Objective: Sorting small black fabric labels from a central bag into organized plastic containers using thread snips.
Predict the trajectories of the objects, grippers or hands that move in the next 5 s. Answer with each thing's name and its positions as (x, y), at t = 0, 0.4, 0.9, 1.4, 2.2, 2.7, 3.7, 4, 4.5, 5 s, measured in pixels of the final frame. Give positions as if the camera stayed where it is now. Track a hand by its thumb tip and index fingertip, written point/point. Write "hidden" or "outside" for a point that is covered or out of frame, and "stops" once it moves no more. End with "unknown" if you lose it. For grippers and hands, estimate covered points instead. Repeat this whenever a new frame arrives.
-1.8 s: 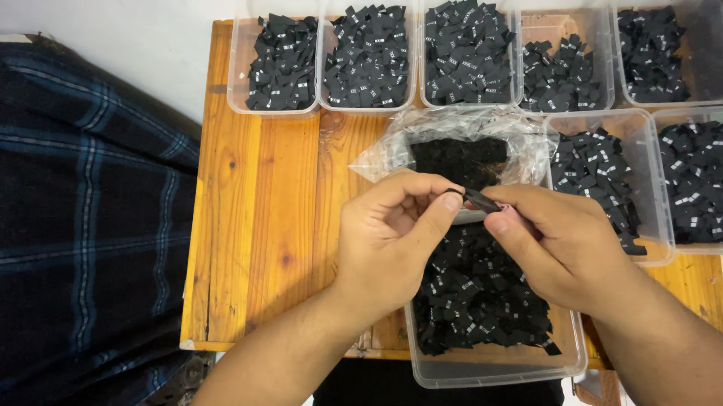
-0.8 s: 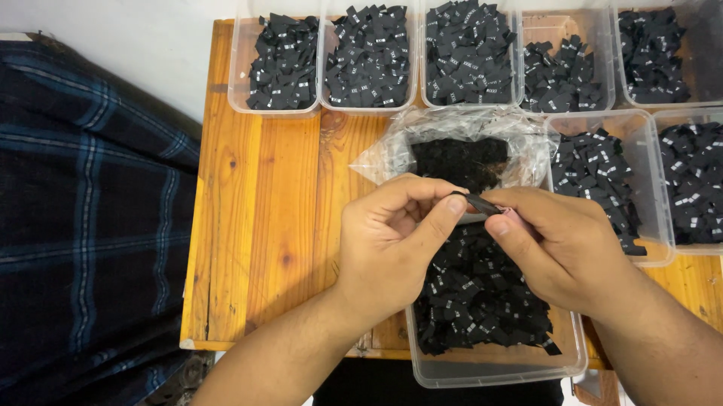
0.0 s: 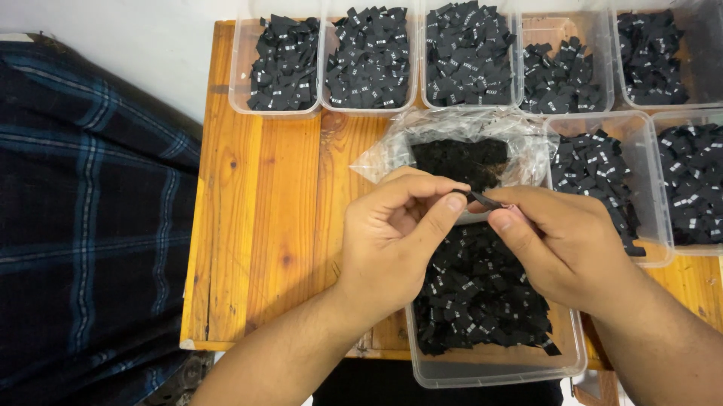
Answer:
pink thread snips: (507, 209) (507, 211) (506, 212) (510, 208) (546, 203) (547, 201) (501, 212) (501, 212) (513, 192) (523, 184)
small black fabric label: (462, 193) (458, 193) (461, 195) (461, 194) (480, 210) (478, 209) (463, 200) (464, 200) (467, 195) (442, 178)
left hand: (459, 200)/(462, 191) (457, 199)/(459, 193) (458, 200)/(459, 197) (458, 200)/(461, 192) (488, 223)/(485, 201) (471, 210)/(477, 210) (459, 204)/(461, 203) (459, 203)/(460, 205) (458, 200)/(464, 189) (437, 183)/(445, 166)
right hand: (499, 215)/(480, 199) (498, 219)/(483, 200) (497, 219)/(482, 200) (501, 211)/(480, 206) (503, 205)/(499, 206) (509, 204)/(501, 194) (495, 223)/(483, 205) (494, 224)/(482, 206) (510, 202)/(499, 183) (512, 193)/(518, 157)

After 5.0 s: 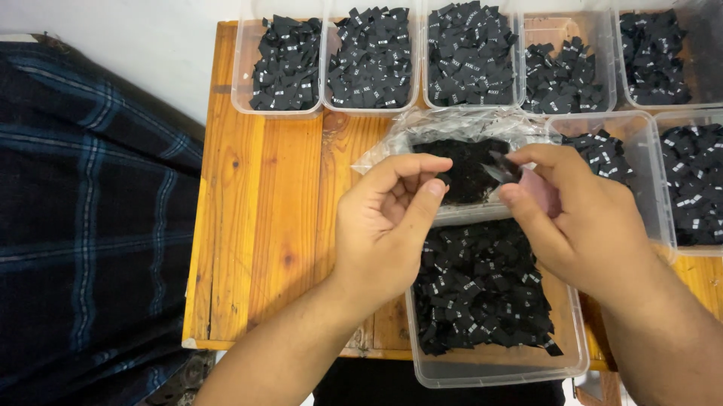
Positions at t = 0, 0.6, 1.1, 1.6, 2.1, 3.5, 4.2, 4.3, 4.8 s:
pink thread snips: (525, 185) (518, 189) (542, 194) (553, 206) (537, 220) (548, 218) (507, 217) stops
small black fabric label: (444, 178) (443, 180) (438, 198) (497, 202) (488, 222) (490, 217) (459, 197) stops
left hand: (439, 183)/(447, 166) (438, 179)/(447, 177) (450, 198)/(473, 168) (482, 225)/(499, 183) (479, 224)/(485, 215) (483, 218)/(487, 213) (460, 203)/(463, 201) stops
right hand: (514, 193)/(521, 157) (495, 202)/(520, 149) (504, 206)/(524, 138) (507, 217)/(509, 214) (499, 228)/(501, 224) (505, 221)/(504, 216) (500, 227)/(481, 206) (499, 227)/(482, 209) (498, 226)/(484, 212)

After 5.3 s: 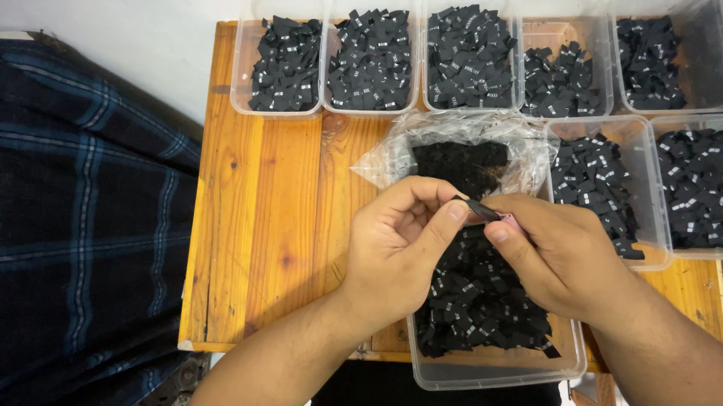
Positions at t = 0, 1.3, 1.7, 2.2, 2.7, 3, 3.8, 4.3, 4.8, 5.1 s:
pink thread snips: (504, 219) (549, 186) (568, 162) (591, 148) (580, 145) (562, 156) (567, 166) (527, 226) (530, 239) (523, 244)
small black fabric label: (460, 198) (452, 181) (374, 102) hidden hidden hidden hidden hidden hidden hidden
left hand: (462, 208)/(463, 203) (447, 196)/(446, 161) (372, 115)/(363, 103) (436, 80)/(447, 71) (457, 212)/(464, 207) (441, 256)/(447, 261) (462, 250)/(453, 247) (470, 244)/(464, 244) (478, 253)/(476, 255) (480, 255)/(470, 260)
right hand: (497, 229)/(477, 208) (548, 201)/(512, 176) (550, 171)/(538, 160) (578, 153)/(548, 138) (557, 147)/(537, 144) (537, 158)/(527, 152) (542, 168)/(529, 158) (499, 243)/(483, 216) (512, 252)/(485, 229) (510, 255)/(495, 251)

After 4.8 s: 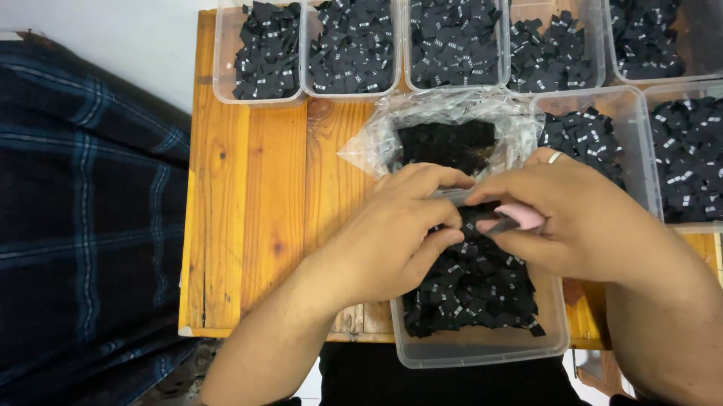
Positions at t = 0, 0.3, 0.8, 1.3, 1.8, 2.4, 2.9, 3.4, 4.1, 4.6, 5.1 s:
pink thread snips: (514, 218) (508, 223) (527, 202) (521, 234) (522, 213) (523, 187) (530, 190) (546, 200) (541, 201) (522, 184) (491, 193)
small black fabric label: hidden hidden hidden hidden hidden (463, 193) (467, 195) (467, 215) (471, 203) (457, 183) (446, 179)
left hand: (459, 234)/(459, 235) (460, 235)/(453, 241) (454, 236)/(453, 250) (449, 210)/(444, 214) (457, 208)/(453, 212) (436, 168)/(455, 153) (460, 197)/(463, 167) (468, 215)/(483, 199) (462, 206)/(465, 206) (453, 192)/(460, 170) (443, 187)/(449, 177)
right hand: (497, 231)/(470, 209) (495, 235)/(480, 232) (494, 212)/(503, 225) (502, 249)/(489, 249) (479, 224)/(481, 221) (484, 194)/(482, 189) (484, 195)/(480, 189) (490, 210)/(485, 207) (481, 210)/(481, 205) (508, 197)/(481, 190) (487, 204)/(473, 199)

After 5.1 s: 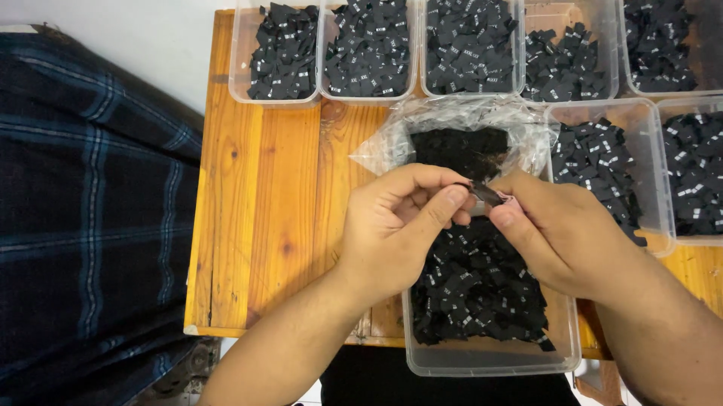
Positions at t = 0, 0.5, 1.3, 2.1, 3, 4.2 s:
pink thread snips: (505, 202) (504, 201) (510, 192) (505, 182) (544, 206) (520, 198)
small black fabric label: (463, 186) (462, 185) (461, 181) (426, 170) (483, 207) (462, 188)
left hand: (460, 194)/(466, 184) (461, 194)/(465, 189) (457, 193)/(463, 177) (432, 173)/(432, 149) (477, 212)/(468, 197) (458, 196)/(462, 186)
right hand: (501, 212)/(485, 207) (499, 212)/(495, 214) (509, 203)/(488, 195) (504, 198)/(482, 145) (495, 213)/(495, 203) (514, 210)/(497, 179)

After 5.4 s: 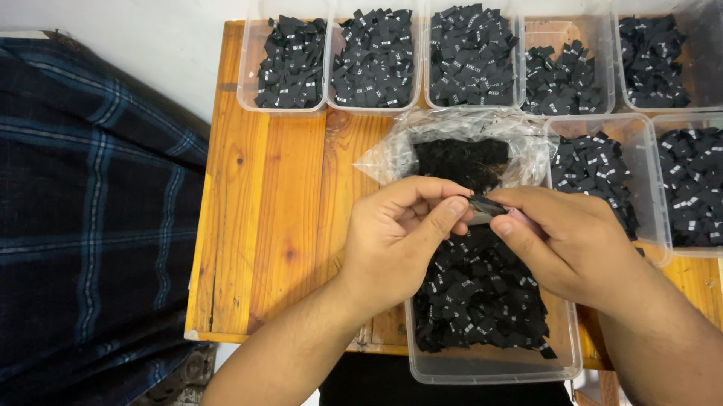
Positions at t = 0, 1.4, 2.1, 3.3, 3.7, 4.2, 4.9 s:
pink thread snips: (511, 213) (539, 194) (539, 214) (700, 125) (629, 227) (595, 243) (544, 258)
small black fabric label: (467, 198) (459, 185) (485, 222) hidden hidden hidden hidden
left hand: (461, 204)/(466, 195) (457, 201)/(455, 174) (485, 226)/(489, 218) (464, 203)/(473, 203) (471, 258)/(460, 264) (449, 255)/(456, 270) (488, 253)/(488, 258)
right hand: (500, 221)/(484, 202) (526, 201)/(514, 167) (492, 222)/(489, 208) (662, 126)/(650, 118) (593, 222)/(569, 205) (563, 231)/(543, 218) (496, 272)/(496, 255)

